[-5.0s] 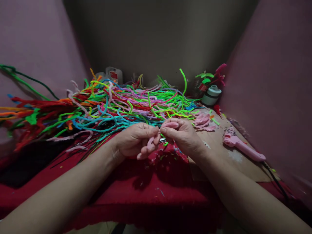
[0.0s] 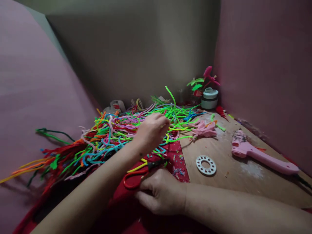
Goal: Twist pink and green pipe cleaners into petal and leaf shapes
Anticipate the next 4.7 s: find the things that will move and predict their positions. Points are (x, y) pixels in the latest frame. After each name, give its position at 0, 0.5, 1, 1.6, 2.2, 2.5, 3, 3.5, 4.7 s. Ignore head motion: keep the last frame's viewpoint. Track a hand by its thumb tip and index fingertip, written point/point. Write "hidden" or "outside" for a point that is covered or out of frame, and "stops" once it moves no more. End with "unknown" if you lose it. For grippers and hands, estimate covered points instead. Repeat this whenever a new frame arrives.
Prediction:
left hand: (168, 124)/(168, 126) (137, 135)/(140, 132) (134, 142)/(140, 136) (134, 146)/(139, 136) (136, 143)/(140, 129) (138, 144)/(145, 132) (139, 145)/(144, 137) (139, 145)/(144, 139) (141, 148)/(145, 139)
right hand: (138, 197)/(148, 201) (137, 195)/(150, 201) (138, 196)/(151, 200) (139, 183)/(149, 193) (161, 149)/(161, 146) (163, 147)/(160, 147) (161, 148)/(159, 151) (152, 123)/(150, 123) (151, 131)/(149, 131)

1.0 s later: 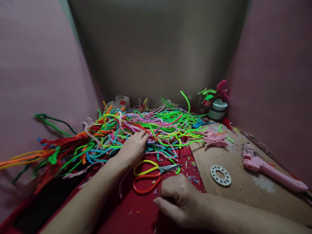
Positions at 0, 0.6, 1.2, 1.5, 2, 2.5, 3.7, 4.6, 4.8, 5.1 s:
left hand: (145, 143)/(150, 137) (144, 146)/(149, 137) (147, 143)/(152, 129) (148, 145)/(156, 133) (148, 146)/(153, 138) (149, 146)/(153, 140) (151, 150)/(154, 141) (157, 155)/(158, 142) (156, 153)/(157, 141) (158, 156)/(158, 148)
right hand: (158, 202)/(173, 208) (159, 188)/(169, 200) (173, 153)/(172, 150) (175, 151)/(171, 151) (174, 152)/(170, 155) (166, 125)/(163, 124) (161, 133)/(158, 133) (145, 126)/(143, 127) (144, 134)/(141, 136) (152, 136)/(154, 137)

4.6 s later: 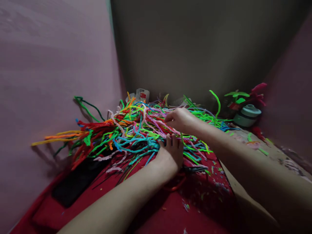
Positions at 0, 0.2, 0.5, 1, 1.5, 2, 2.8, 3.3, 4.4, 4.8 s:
long light pink pipe cleaner: hidden hidden hidden hidden (170, 118) (171, 118) (171, 117) (180, 120) (213, 130) (243, 122)
left hand: (180, 153)/(181, 140) (180, 150)/(181, 138) (184, 154)/(183, 146) (183, 155)/(181, 149) (182, 158)/(182, 147) (183, 158)/(183, 147) (183, 156)/(184, 147) (179, 135)/(181, 125) (174, 137)/(172, 130) (177, 131)/(176, 121)
right hand: (172, 121)/(168, 122) (168, 129)/(164, 131) (176, 133)/(176, 134) (182, 122)/(179, 123) (181, 120)/(179, 120) (181, 118)/(179, 118) (185, 117)/(182, 112) (189, 123)/(184, 119) (259, 146)/(252, 146) (283, 132)/(276, 131)

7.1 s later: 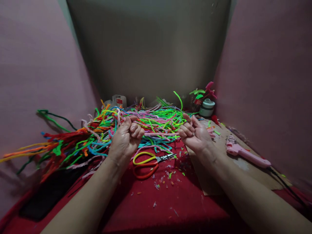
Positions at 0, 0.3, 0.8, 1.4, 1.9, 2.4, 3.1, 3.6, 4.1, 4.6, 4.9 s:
long light pink pipe cleaner: (160, 135) (156, 131) (161, 136) (156, 134) (152, 137) (151, 141) (151, 131) (154, 138) (156, 136) (156, 133) (160, 133)
left hand: (129, 116)/(135, 119) (126, 118)/(132, 118) (138, 122)/(143, 121) (143, 128)/(142, 123) (141, 119)/(145, 124) (141, 119)/(147, 126) (161, 137)/(159, 143) (158, 135)/(155, 140) (162, 137)/(159, 145) (163, 137)/(158, 143) (162, 143)/(165, 143)
right hand: (191, 115)/(187, 116) (176, 135)/(176, 122) (171, 130)/(169, 132) (165, 142)/(166, 145) (161, 146)/(166, 147) (157, 151)/(157, 150) (158, 145)/(160, 148) (159, 145)/(160, 153) (160, 146)/(165, 153) (161, 142)/(162, 147) (162, 143)/(164, 147)

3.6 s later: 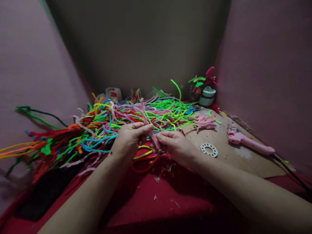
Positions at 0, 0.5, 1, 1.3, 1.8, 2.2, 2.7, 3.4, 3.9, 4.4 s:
long light pink pipe cleaner: (151, 131) (153, 128) (153, 126) (157, 126) (156, 132) (154, 141) (152, 131) (154, 128) (156, 130) (156, 140)
left hand: (155, 127)/(152, 133) (159, 129)/(157, 138) (160, 129)/(156, 136) (159, 135)/(163, 135) (157, 143)/(154, 146) (157, 142)/(152, 149) (158, 139)/(157, 141) (154, 132)/(152, 136) (156, 138)/(153, 143) (155, 137)/(151, 144)
right hand: (156, 138)/(158, 147) (158, 139)/(163, 146) (158, 134)/(160, 140) (160, 135)/(162, 140) (157, 144)/(162, 151) (161, 146)/(159, 150) (158, 141)/(160, 148) (157, 137)/(158, 146) (160, 137)/(154, 131) (158, 140)/(159, 148)

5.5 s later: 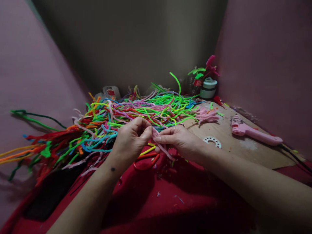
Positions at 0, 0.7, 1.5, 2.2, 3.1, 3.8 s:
long light pink pipe cleaner: (158, 142) (158, 138) (155, 140) (161, 150) (165, 129) (161, 129)
left hand: (151, 130)/(151, 132) (159, 131)/(158, 138) (157, 128)/(153, 137) (161, 131)/(156, 139) (160, 136)/(164, 134) (156, 136)/(155, 140)
right hand: (154, 140)/(157, 147) (156, 141)/(163, 152) (153, 140)/(158, 150) (154, 141)/(158, 147) (162, 130)/(166, 134) (162, 134)/(164, 136)

